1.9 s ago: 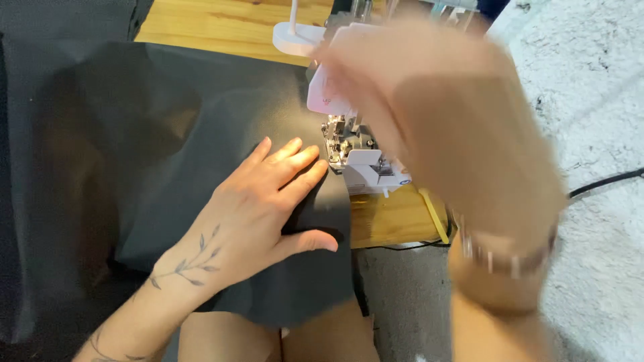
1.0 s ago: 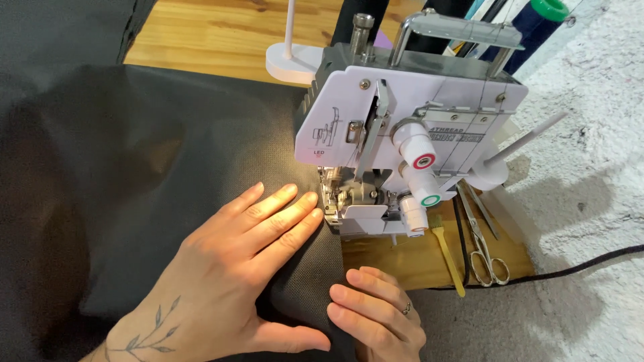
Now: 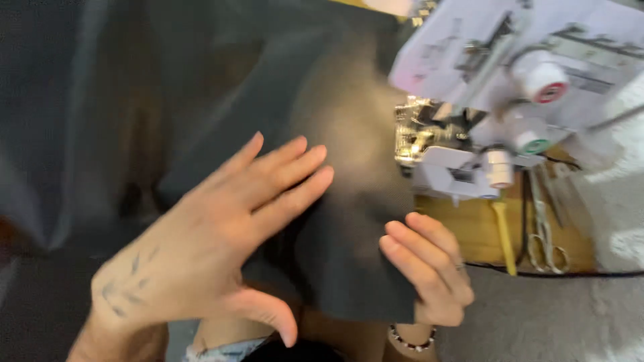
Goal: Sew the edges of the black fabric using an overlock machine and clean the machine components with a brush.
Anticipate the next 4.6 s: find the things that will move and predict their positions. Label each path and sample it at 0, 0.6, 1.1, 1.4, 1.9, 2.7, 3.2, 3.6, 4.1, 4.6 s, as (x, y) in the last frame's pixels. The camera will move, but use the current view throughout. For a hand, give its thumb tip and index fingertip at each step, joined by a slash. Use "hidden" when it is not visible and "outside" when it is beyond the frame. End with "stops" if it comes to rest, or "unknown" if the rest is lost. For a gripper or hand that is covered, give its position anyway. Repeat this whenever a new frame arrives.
black fabric piece: (221, 141) (166, 183) (178, 164) (215, 157) (232, 146) (236, 129) (238, 111) (241, 96) (240, 86) (245, 83)
left hand: (300, 332)/(326, 170) (103, 277)/(125, 271) (93, 247)/(138, 239) (81, 264)/(130, 229) (108, 259)/(129, 225) (108, 201)/(141, 193) (117, 174)/(159, 176) (128, 148)/(169, 158) (135, 135)/(180, 133) (393, 266)/(397, 175)
right hand: (396, 258)/(384, 240) (385, 231)/(368, 222) (389, 291)/(364, 277) (397, 304)/(371, 291) (396, 296)/(374, 281) (395, 253)/(383, 252) (398, 225)/(389, 226) (391, 221)/(393, 205) (382, 221)/(397, 185) (375, 215)/(399, 183)

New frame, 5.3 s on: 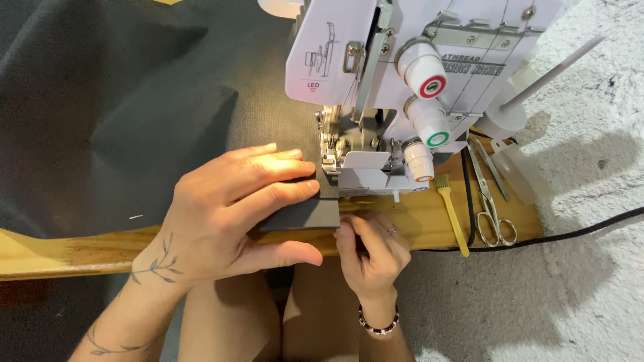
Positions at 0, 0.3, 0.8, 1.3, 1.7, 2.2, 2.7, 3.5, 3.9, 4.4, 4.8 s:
black fabric piece: (156, 106) (153, 105) (145, 102) (141, 101) (132, 101) (206, 106) (234, 105) (272, 103) (98, 110) (38, 88) (20, 106)
left hand: (319, 263)/(310, 189) (320, 255)/(310, 177) (317, 248)/(312, 153) (320, 245)/(312, 131) (319, 243)/(308, 124) (309, 232)/(308, 122) unknown
right hand: (347, 221)/(343, 222) (344, 220)/(344, 223) (345, 219)/(343, 223) (362, 213)/(365, 202) (343, 186)/(358, 180) (435, 256)/(435, 255) (483, 276)/(493, 276) (490, 265)/(493, 273) (310, 297)/(316, 289) (142, 226)/(157, 173) (176, 230)/(154, 224)

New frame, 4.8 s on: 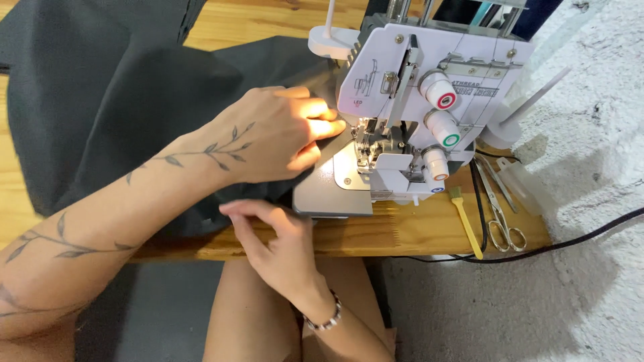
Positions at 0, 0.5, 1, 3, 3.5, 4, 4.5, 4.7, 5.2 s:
black fabric piece: (151, 116) (174, 202) (170, 188) (190, 161) (215, 163) (219, 180) (219, 190) stops
left hand: (318, 142)/(335, 128) (337, 215)/(293, 182) (340, 205)/(337, 158) (349, 220)/(361, 171) (364, 217)/(360, 168) (361, 203)/(362, 166) (351, 206)/(360, 165) (351, 204)/(361, 163) (351, 191)/(356, 152)
right hand: (240, 216)/(224, 210) (301, 297)/(296, 307) (350, 105)/(328, 78) unknown

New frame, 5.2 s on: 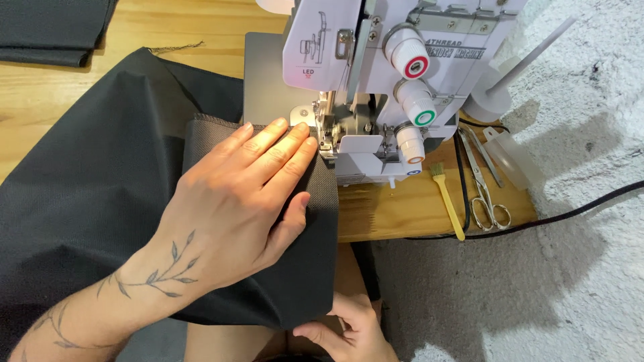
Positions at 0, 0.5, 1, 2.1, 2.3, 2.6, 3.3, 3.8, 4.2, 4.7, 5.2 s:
black fabric piece: (146, 196) (146, 203) (142, 203) (153, 198) (158, 189) (161, 191) (164, 195) (170, 193) (174, 187) (176, 198) (203, 204)
small metal pin: hidden hidden hidden (327, 269) (327, 269) (327, 269) (327, 269) (327, 269) (327, 269) (327, 220) (327, 178)
left hand: (305, 195)/(312, 144) (310, 175)/(307, 128) (306, 236)/(302, 184) (311, 190)/(304, 140) (315, 205)/(309, 161) (314, 253)/(308, 203) (301, 216)/(306, 170) (297, 193)/(307, 150) (294, 181)/(308, 140) (319, 271)/(323, 182) (276, 156)/(279, 141)
right hand: (297, 327)/(300, 317) (299, 320)/(304, 307) (303, 312)/(307, 302) (306, 311)/(297, 285) (308, 309)/(299, 285) (308, 307)/(299, 272) (299, 311)/(299, 257) (300, 302)/(301, 247) (299, 292)/(295, 246) (342, 340)/(314, 240) (340, 181)/(343, 180)

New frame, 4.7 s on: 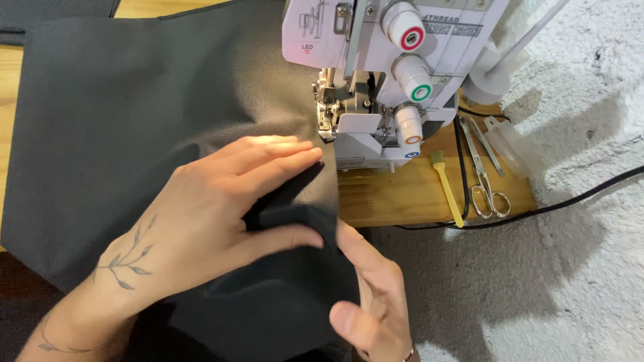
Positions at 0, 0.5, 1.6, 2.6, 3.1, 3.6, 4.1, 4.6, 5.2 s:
black fabric piece: (176, 166) (203, 177) (201, 160) (190, 234) (193, 233) (199, 222) (150, 177) (179, 211) (159, 214)
small metal pin: (324, 196) (325, 156) hidden hidden hidden hidden hidden hidden hidden
left hand: (316, 243)/(320, 157) (274, 132)/(277, 116) (260, 254)/(267, 215) (96, 242)/(56, 213) (7, 214)/(18, 205) (54, 184)/(27, 193) outside (90, 166)/(74, 113) (282, 254)/(285, 209)
right hand: (335, 303)/(311, 215) (338, 159)/(340, 158) (555, 43)/(534, 42) (325, 306)/(319, 270) (310, 323)/(308, 310) (319, 296)/(319, 272) (305, 303)/(312, 280) (308, 322)/(298, 290) (314, 330)/(302, 312)

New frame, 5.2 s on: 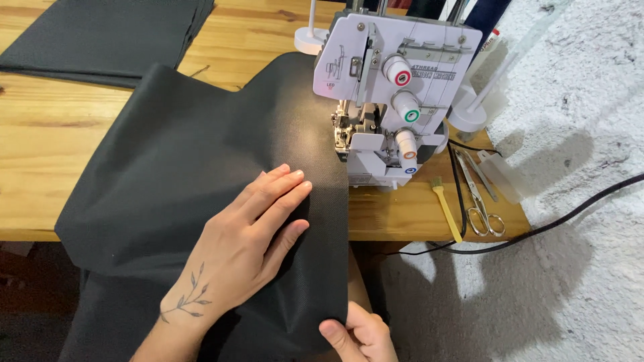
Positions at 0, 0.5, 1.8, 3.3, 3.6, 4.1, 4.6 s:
black fabric piece: (211, 196) (215, 195) (224, 185) (218, 187) (220, 180) (227, 182) (225, 190)
left hand: (305, 222)/(309, 188) (305, 208)/(310, 174) (293, 153)/(313, 134) (292, 104)/(311, 96) (291, 98)/(310, 91) (301, 128)/(312, 112) (301, 180)/(318, 169)
right hand: (324, 318)/(312, 307) (316, 323)/(315, 289) (318, 291)/(313, 259) (310, 240)/(305, 208) (330, 230)/(318, 213) (364, 185)/(355, 176) (369, 208)/(367, 194)

